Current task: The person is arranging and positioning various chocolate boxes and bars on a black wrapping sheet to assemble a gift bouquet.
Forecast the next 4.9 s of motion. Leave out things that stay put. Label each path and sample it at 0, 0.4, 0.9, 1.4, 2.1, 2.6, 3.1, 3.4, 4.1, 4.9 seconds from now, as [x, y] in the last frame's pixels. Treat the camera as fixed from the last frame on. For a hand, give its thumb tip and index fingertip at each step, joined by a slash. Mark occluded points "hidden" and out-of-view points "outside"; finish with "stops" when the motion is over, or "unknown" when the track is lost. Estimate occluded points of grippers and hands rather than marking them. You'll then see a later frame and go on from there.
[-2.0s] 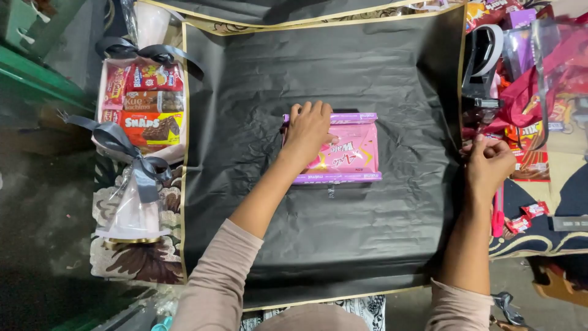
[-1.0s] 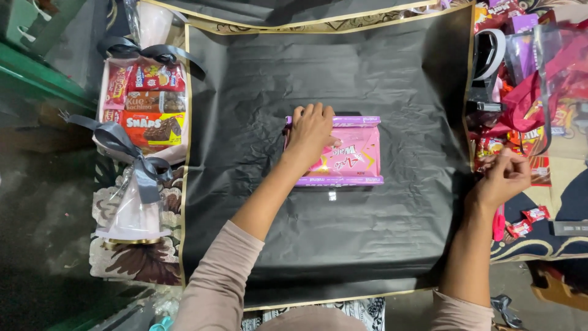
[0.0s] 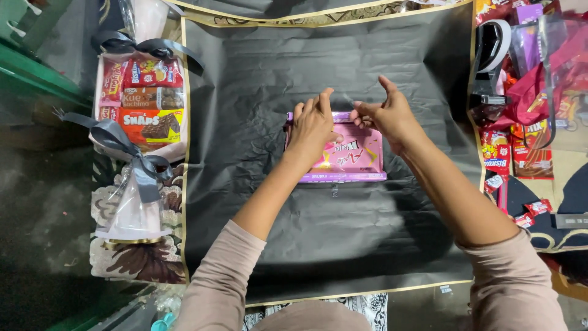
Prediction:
piece of clear tape: [344, 109] [344, 113] [344, 114] [346, 123] [344, 127] [344, 132] hidden hidden hidden hidden
left hand: [341, 140]/[331, 95] [339, 141]/[334, 111] [338, 139]/[336, 112] [335, 127]/[337, 117] [333, 124]/[335, 117] [335, 125]/[335, 118] [335, 125]/[334, 116] [335, 125]/[336, 117] [334, 123]/[332, 117] [304, 118]/[292, 91]
right hand: [356, 106]/[381, 84] [352, 112]/[369, 89] [350, 111]/[366, 89] [349, 126]/[359, 107] [341, 129]/[356, 94] [355, 138]/[358, 122] [357, 142]/[344, 130] [355, 145]/[342, 129] [357, 147]/[344, 129] [390, 117]/[389, 107]

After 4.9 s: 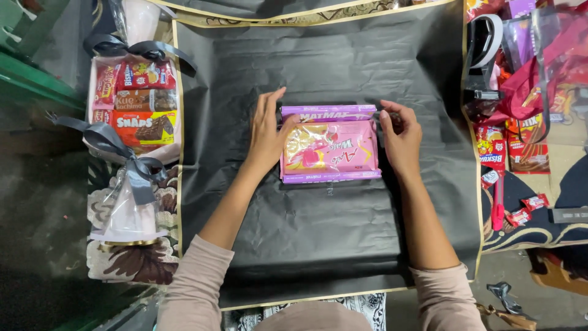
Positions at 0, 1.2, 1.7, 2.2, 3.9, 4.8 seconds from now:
left hand: [297, 116]/[285, 89] [297, 138]/[288, 112] [294, 138]/[289, 109] [293, 139]/[289, 108] [296, 127]/[289, 103] [297, 130]/[290, 107]
right hand: [384, 114]/[383, 103] [370, 117]/[364, 110] [355, 125]/[362, 99] [357, 124]/[366, 94] [561, 191]/[559, 190] outside

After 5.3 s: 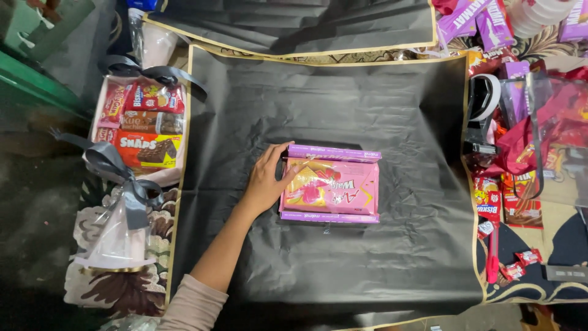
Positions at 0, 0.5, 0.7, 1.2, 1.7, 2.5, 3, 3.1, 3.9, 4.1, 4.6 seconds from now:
left hand: [297, 168]/[294, 143] [295, 170]/[292, 145] [296, 168]/[289, 145] [300, 194]/[288, 138] [299, 192]/[291, 141] [300, 193]/[291, 142] [300, 192]/[291, 142] [301, 193]/[291, 142] [300, 193]/[290, 141] [300, 194]/[287, 139] [299, 189]/[284, 135]

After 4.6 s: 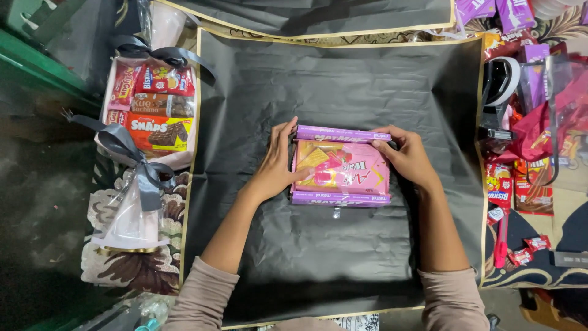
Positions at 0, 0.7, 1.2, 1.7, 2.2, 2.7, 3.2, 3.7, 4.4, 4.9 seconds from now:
left hand: [311, 174]/[296, 119] [310, 173]/[298, 121] [313, 175]/[296, 120] [311, 178]/[297, 121] [312, 177]/[297, 121] [313, 176]/[297, 121] [301, 187]/[293, 119] [298, 206]/[298, 127] [299, 212]/[315, 145] [312, 197]/[305, 151]
right hand: [371, 144]/[367, 134] [373, 163]/[378, 121] [371, 178]/[374, 124] [371, 175]/[372, 131] [371, 174]/[372, 131] [371, 174]/[372, 128] [373, 177]/[374, 126] [374, 182]/[374, 130] [374, 183]/[374, 129] [400, 170]/[423, 116]

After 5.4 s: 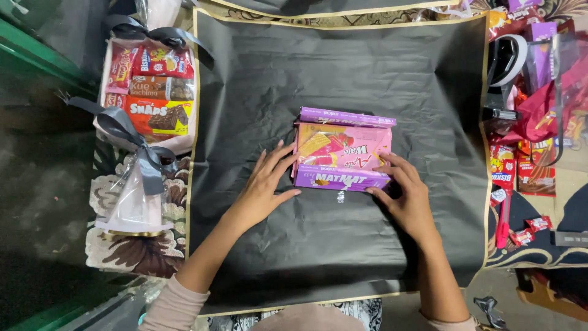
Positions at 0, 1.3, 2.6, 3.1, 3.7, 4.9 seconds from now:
left hand: [298, 193]/[302, 155] [310, 189]/[310, 170] [308, 187]/[308, 169] [310, 187]/[310, 168] [309, 189]/[307, 170] [309, 190]/[299, 117]
right hand: [366, 191]/[374, 170] [343, 123]/[343, 117] [355, 132]/[348, 116] [357, 137]/[356, 123] stops

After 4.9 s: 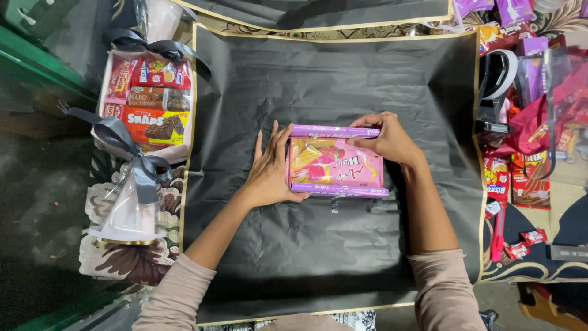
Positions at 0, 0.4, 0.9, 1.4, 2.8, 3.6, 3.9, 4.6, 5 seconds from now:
right hand: [349, 146]/[349, 131] [350, 148]/[350, 128] [350, 154]/[350, 125] [369, 127]/[358, 110] [517, 176]/[507, 186] [509, 142]/[501, 160] [503, 133]/[502, 150] [498, 143]/[504, 151] [526, 132]/[522, 151]

